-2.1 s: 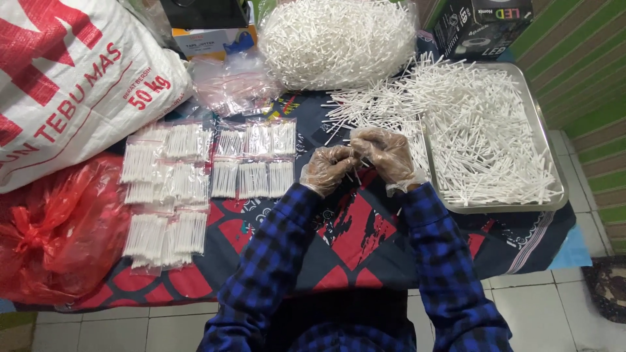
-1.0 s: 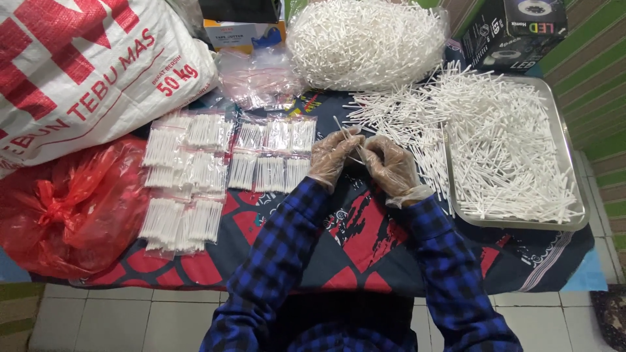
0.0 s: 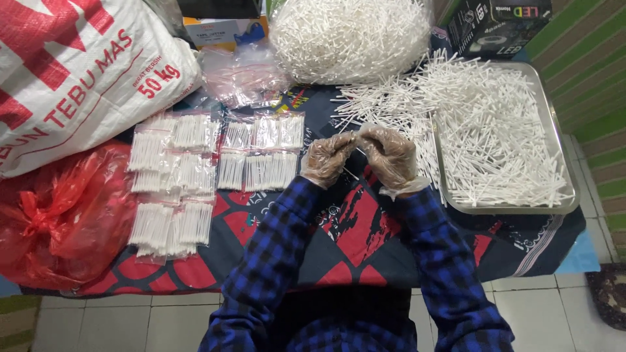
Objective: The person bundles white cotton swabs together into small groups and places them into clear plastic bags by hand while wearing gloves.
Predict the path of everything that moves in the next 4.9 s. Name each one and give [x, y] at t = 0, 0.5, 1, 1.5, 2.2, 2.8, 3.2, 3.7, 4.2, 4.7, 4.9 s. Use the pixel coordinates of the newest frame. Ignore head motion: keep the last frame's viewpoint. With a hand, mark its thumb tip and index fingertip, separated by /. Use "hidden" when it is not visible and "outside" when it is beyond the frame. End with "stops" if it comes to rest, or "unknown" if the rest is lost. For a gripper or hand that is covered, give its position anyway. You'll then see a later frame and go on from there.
small bunch of white cotton swabs: [352, 143] [330, 132] [333, 136] [347, 145] [358, 149] [341, 174] [328, 193] [326, 198] stops
left hand: [355, 143]/[358, 134] [328, 124]/[325, 118] [337, 131]/[335, 128] [358, 146]/[360, 142] [360, 154]/[363, 150] [354, 161]/[365, 149] [308, 189]/[324, 180] [319, 209]/[322, 194] [320, 211]/[319, 202] [323, 218]/[323, 199] [318, 214]/[317, 197]
right hand: [362, 137]/[359, 134] [350, 175]/[353, 167] [359, 152]/[363, 153] [361, 141]/[359, 135] [372, 147]/[374, 138] [356, 150]/[360, 155] [332, 208]/[325, 200] [330, 215]/[335, 198] [328, 218]/[330, 201] [326, 216]/[326, 196] [329, 212]/[333, 194]

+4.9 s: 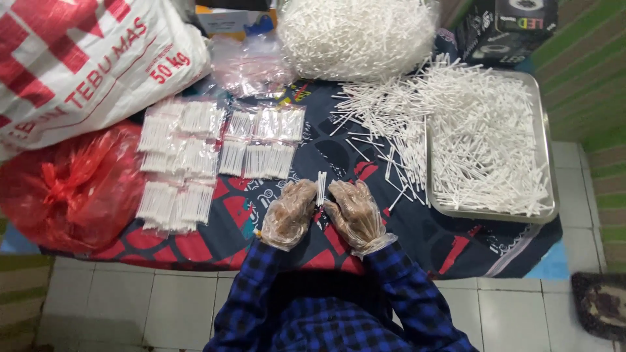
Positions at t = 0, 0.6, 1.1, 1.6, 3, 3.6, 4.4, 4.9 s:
small bunch of white cotton swabs: hidden hidden hidden hidden [358, 158] [352, 156] [343, 144] [337, 142]
left hand: [314, 203]/[314, 188] [302, 170]/[324, 177] [357, 149]/[357, 157] [378, 153]/[376, 158] [357, 157]/[361, 151] [353, 155]/[356, 147] [348, 146]/[347, 138] [343, 141]/[341, 133]
right hand: [323, 203]/[328, 187] [391, 163]/[399, 167] [400, 168]/[403, 174] [372, 166]/[374, 160] [379, 186]/[378, 185] [373, 170]/[369, 164] [355, 153]/[355, 151] [354, 160]/[353, 151]

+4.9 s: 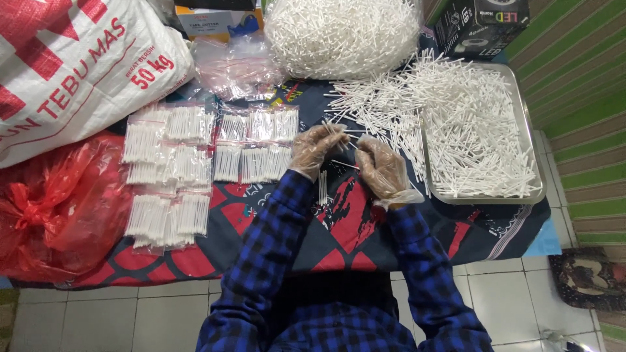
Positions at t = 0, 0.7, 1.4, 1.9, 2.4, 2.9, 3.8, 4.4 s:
small bunch of white cotton swabs: [335, 135] [336, 137] [349, 140] [348, 146] [347, 152] [330, 185] stops
left hand: [343, 134]/[340, 126] [345, 135]/[340, 130] [353, 146]/[355, 138] [355, 148]/[359, 143] [342, 155]/[345, 149] [312, 202]/[313, 192] [320, 198]/[318, 184] [293, 189]/[275, 173]
right hand: [356, 151]/[354, 142] [364, 157]/[365, 156] [365, 146]/[364, 127] [357, 146]/[353, 138] [354, 158]/[354, 158] [331, 203]/[328, 196] [350, 188]/[359, 185] [373, 138]/[391, 126]

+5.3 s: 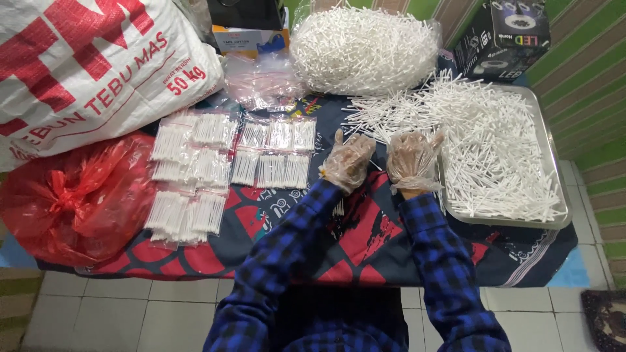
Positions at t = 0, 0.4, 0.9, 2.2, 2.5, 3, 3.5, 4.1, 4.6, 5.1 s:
small bunch of white cotton swabs: hidden hidden hidden hidden [379, 148] [373, 146] [363, 138] [362, 146] [359, 137] [360, 140]
left hand: [365, 159]/[373, 148] [360, 157]/[369, 148] [372, 143]/[374, 142] [368, 143]/[370, 139] [376, 150]/[377, 144] [371, 143]/[369, 137] [369, 142]/[365, 132] [369, 144]/[364, 135] [359, 134]/[359, 126] [363, 149]/[374, 145]
right hand: [414, 138]/[424, 137] [400, 143]/[405, 146] [372, 147]/[375, 149] [386, 140]/[391, 126] [391, 136]/[394, 131] [381, 146]/[386, 143] [371, 150]/[370, 151] [367, 152]/[367, 147] [379, 150]/[379, 146] [379, 153]/[379, 147]

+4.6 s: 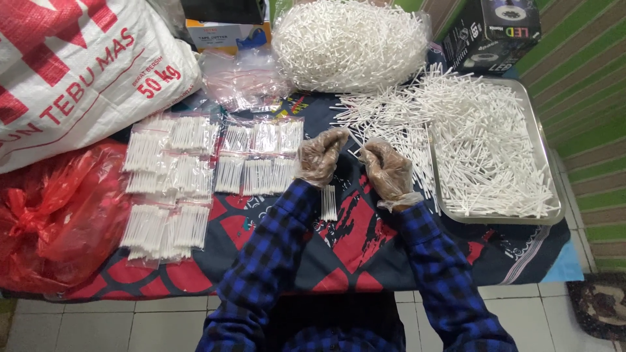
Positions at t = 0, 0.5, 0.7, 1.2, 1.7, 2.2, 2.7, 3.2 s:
left hand: [344, 133]/[343, 124] [348, 149]/[359, 144] [353, 153]/[365, 149] [354, 145]/[358, 142] [363, 147]/[360, 139] [359, 154]/[366, 147] [333, 130]/[330, 125] [348, 140]/[344, 134]
right hand: [365, 150]/[364, 146] [365, 153]/[365, 147] [366, 149]/[364, 144] [383, 136]/[382, 134] [359, 151]/[359, 147] [366, 145]/[363, 137] [371, 172]/[375, 164] [366, 158]/[365, 154]

